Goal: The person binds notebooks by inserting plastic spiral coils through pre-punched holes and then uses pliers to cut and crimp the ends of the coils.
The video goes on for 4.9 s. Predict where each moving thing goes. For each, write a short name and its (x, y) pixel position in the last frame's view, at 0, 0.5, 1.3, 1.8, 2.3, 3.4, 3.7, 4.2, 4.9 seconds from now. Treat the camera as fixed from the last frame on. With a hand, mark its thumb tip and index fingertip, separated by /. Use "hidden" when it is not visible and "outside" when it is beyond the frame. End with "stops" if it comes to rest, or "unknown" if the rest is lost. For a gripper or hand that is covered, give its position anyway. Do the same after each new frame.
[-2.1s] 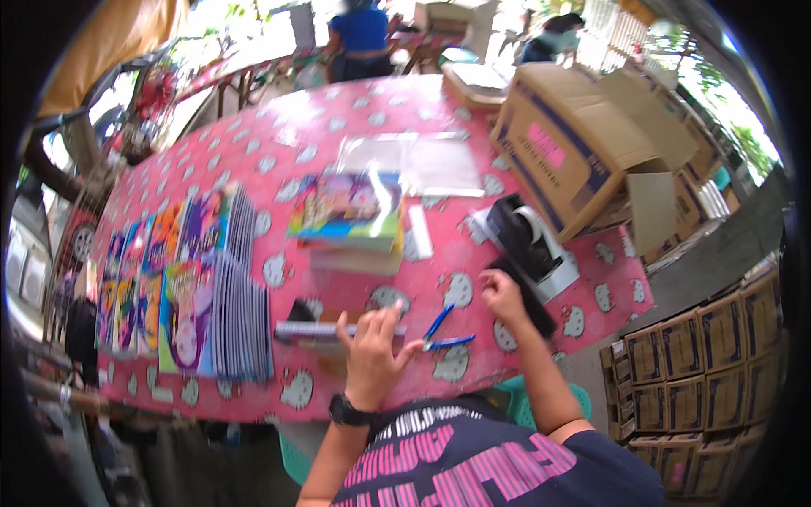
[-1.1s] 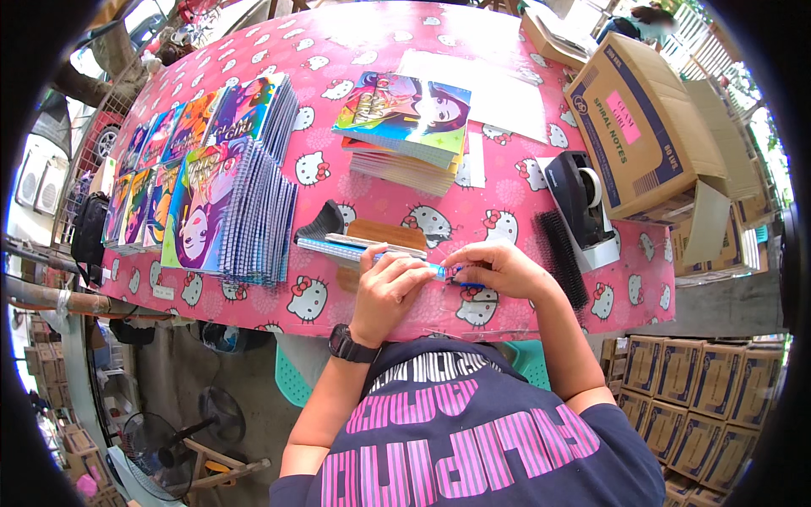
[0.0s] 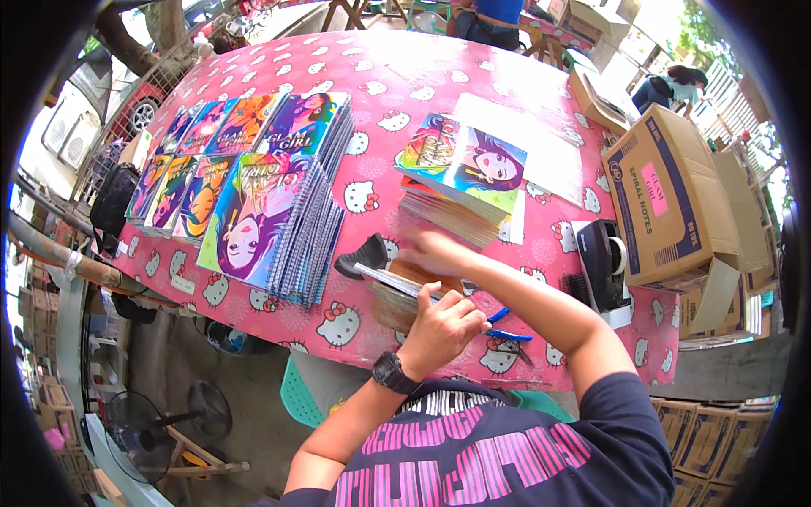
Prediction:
Glam Girl notebook: (416, 293) (412, 311) (406, 302) (403, 299) (402, 300) (418, 294) (424, 292) (427, 292) (446, 296)
black rubber pad: (364, 256) (436, 270) (482, 297) (476, 321) (459, 311) (467, 283) (434, 269) (420, 258) (442, 254)
black spiral coil: (513, 347) (516, 356) (500, 338) (494, 341) (479, 334) (488, 322) (433, 293) (435, 292) (453, 294)
left hand: (480, 333)/(482, 316) (401, 314)/(403, 294) (470, 333)/(469, 319) (446, 328)/(454, 296) (424, 320)/(436, 295) (390, 282)/(360, 246) (386, 277)/(364, 244) (372, 268)/(371, 250) (394, 269)/(396, 256)
right hand: (399, 255)/(399, 236) (451, 253)/(447, 233) (498, 300)/(476, 293) (489, 331)/(469, 317) (472, 329)/(455, 312) (477, 290)/(453, 286) (450, 277)/(436, 274) (427, 266)/(420, 258) (426, 280)/(417, 246)

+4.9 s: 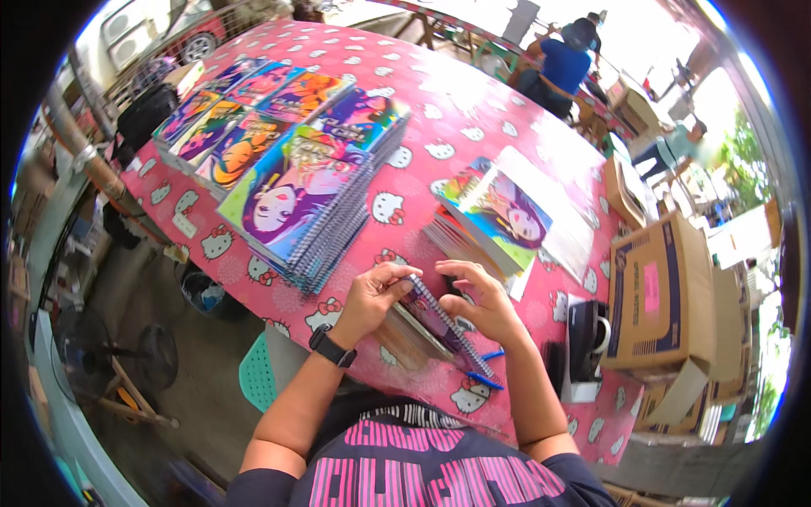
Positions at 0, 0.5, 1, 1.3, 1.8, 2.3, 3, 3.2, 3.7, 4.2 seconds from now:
Glam Girl notebook: (444, 326) (446, 334) (361, 222) (287, 183) (297, 180) stops
Glam Girl notebook: (494, 209) (494, 209) (494, 209) (495, 208) (470, 266) (432, 309) (417, 303) (420, 307) (432, 307) (423, 308)
black rubber pad: (454, 286) (458, 293) (463, 300) stops
black spiral coil: (451, 326) (460, 331) (362, 162) (325, 204) (335, 204) stops
left hand: (409, 285)/(416, 274) (437, 304)/(435, 296) (256, 179)/(249, 178) (223, 198)/(212, 197) (404, 246)/(383, 201) (383, 282)/(381, 247) (408, 298)/(362, 238) (412, 302)/(385, 254) (430, 308)/(446, 297) (407, 335)/(426, 327)
right hand: (438, 305)/(439, 271) (441, 304)/(450, 296) (569, 239)/(576, 217) (524, 235)/(536, 241) (507, 301)/(528, 297) (458, 353)/(475, 329) (452, 336)/(467, 310) (459, 333)/(465, 312) (471, 316)/(464, 316) (465, 317)/(462, 320)

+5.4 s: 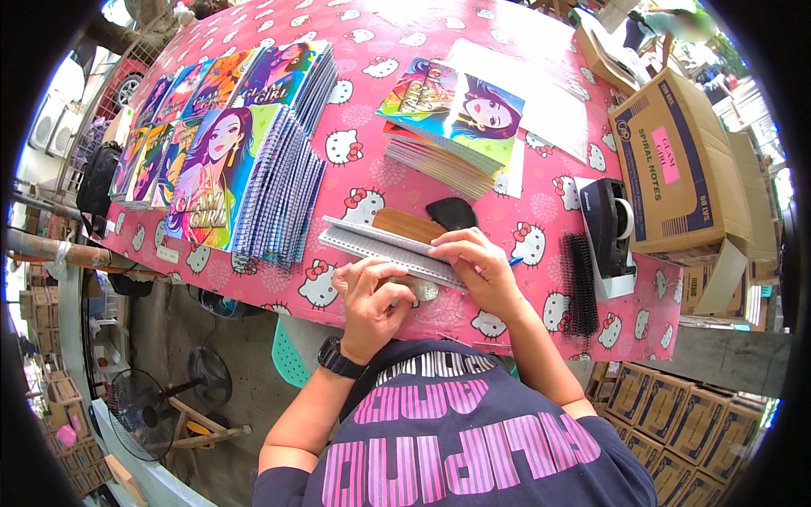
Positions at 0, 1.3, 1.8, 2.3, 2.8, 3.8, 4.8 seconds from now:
Glam Girl notebook: (393, 253) (397, 237) (398, 238) (393, 243) (391, 246) (395, 241) (405, 243)
black rubber pad: (452, 214) (452, 214) (452, 214) (452, 214) (452, 214) (442, 211) (477, 260)
black spiral coil: hidden hidden (526, 276) (520, 277) (516, 281) (505, 293) (496, 296)
left hand: (407, 299)/(409, 295) (474, 256)/(467, 232) (456, 262)/(466, 254) (456, 269)/(460, 262) (451, 272)/(455, 271) (465, 268)/(461, 260) (465, 276)/(469, 264)
right hand: (453, 260)/(436, 251) (545, 259)/(555, 245) (491, 268)/(484, 252) (485, 269)/(478, 260) (479, 276)/(474, 266) (441, 227)/(450, 191) (482, 289)/(476, 247)

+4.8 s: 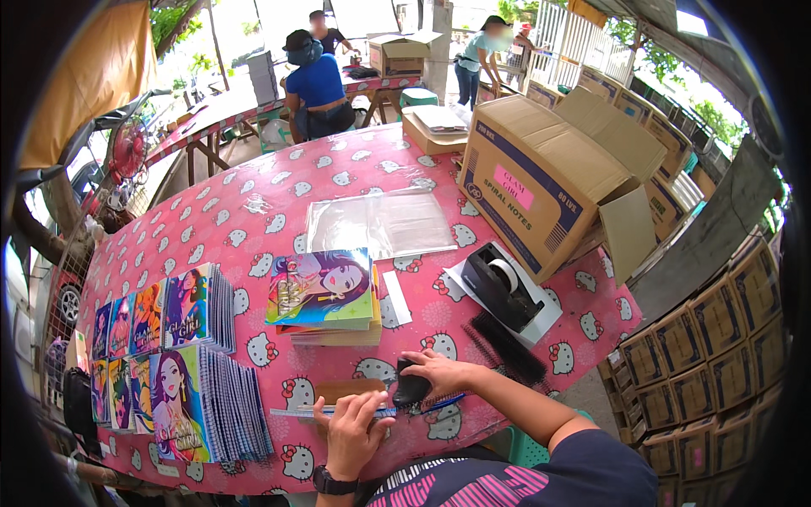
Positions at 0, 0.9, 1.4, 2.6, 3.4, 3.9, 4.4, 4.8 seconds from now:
black rubber pad: (411, 385) (387, 398) (379, 367) (392, 387) (388, 386) (380, 418) (370, 405) (364, 423)
black spiral coil: (441, 403) (435, 408) (430, 409) (437, 415) (450, 414) (427, 426) (422, 426) (413, 426)
left hand: (389, 412)/(386, 403) (366, 421)/(356, 396) (362, 420)/(356, 399) (373, 423)/(367, 415) (356, 428)/(346, 418) (352, 427)/(345, 419) (349, 425)/(341, 418) (346, 426)/(332, 403)
right hand: (426, 405)/(403, 377) (396, 410)/(383, 397) (380, 404)/(379, 404) (394, 395)/(386, 365) (387, 405)/(376, 384) (388, 438)/(363, 413) (365, 421)/(359, 402) (371, 441)/(349, 420)

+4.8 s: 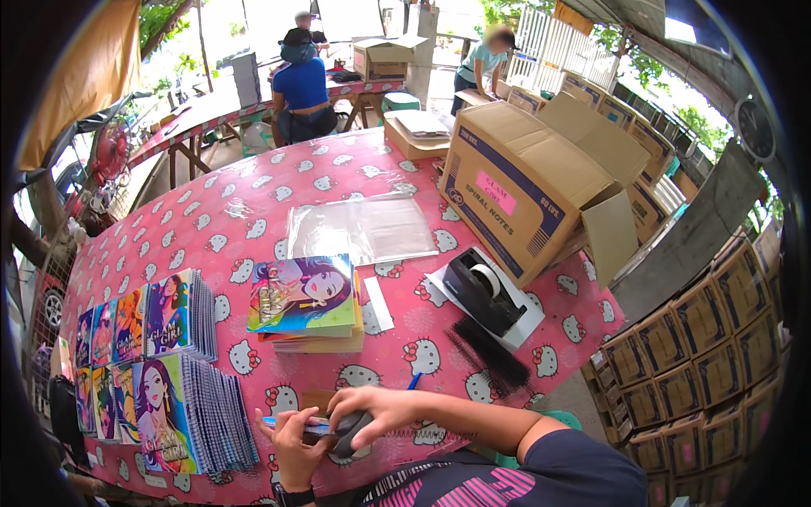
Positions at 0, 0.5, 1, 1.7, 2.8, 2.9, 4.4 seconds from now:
Glam Girl notebook: (319, 427) (319, 427) (322, 427) (327, 430) (343, 436) (342, 434) (144, 467)
black rubber pad: (350, 432) (333, 431) (317, 430) (299, 423) (345, 376) stops
black spiral coil: (189, 413) (189, 413) (189, 413) (189, 413) (189, 413) (189, 413) (158, 454)
black spiral coil: (399, 433) (371, 434) (354, 434) (336, 433) (339, 437) (340, 435) (123, 489)
left hand: (332, 435)/(316, 412) (304, 433)/(250, 403) (277, 425)/(263, 409) (271, 421)/(265, 405) (325, 434)/(317, 428) (323, 433)/(315, 428) (81, 387)/(88, 379)
right hand: (357, 450)/(335, 429) (337, 449)/(319, 425) (319, 447)/(303, 426) (300, 441)/(286, 418) (325, 449)/(310, 407) (327, 448)/(312, 410) (349, 280)/(357, 260)

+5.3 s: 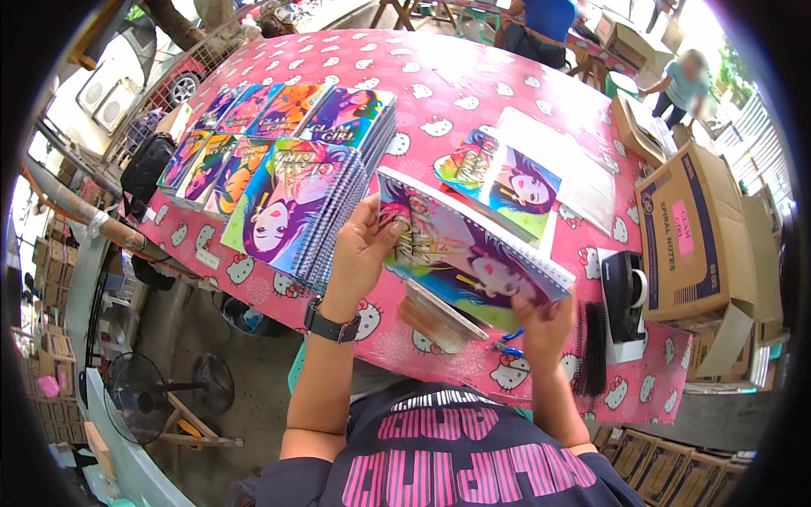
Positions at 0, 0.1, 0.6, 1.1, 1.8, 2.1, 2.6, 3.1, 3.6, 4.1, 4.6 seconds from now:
Glam Girl notebook: (469, 253) (467, 267) (437, 294) (445, 301) (446, 300) (447, 297) (448, 294) (446, 293) (446, 294) (440, 301) (445, 301)
black spiral coil: hidden hidden hidden hidden hidden (595, 340) (547, 358) (546, 355) (543, 354) (524, 361) hidden
left hand: (402, 226)/(386, 189) (405, 237)/(402, 211) (394, 269)/(393, 252) (408, 264)/(405, 243) (501, 343)/(497, 315) (504, 336)/(504, 311) (493, 339)/(499, 326) (489, 332)/(494, 331) (490, 331)/(495, 331) (494, 346)/(489, 334) (492, 347)/(496, 342)
right hand: (518, 291)/(542, 280) (500, 319)/(522, 305) (483, 338)/(495, 312) (553, 295)/(559, 285) (588, 325)/(598, 315) (609, 312)/(611, 301) (514, 345)/(511, 332) (517, 340)/(512, 329) (518, 352)/(509, 336) (504, 322)/(500, 299) (463, 307)/(481, 270)

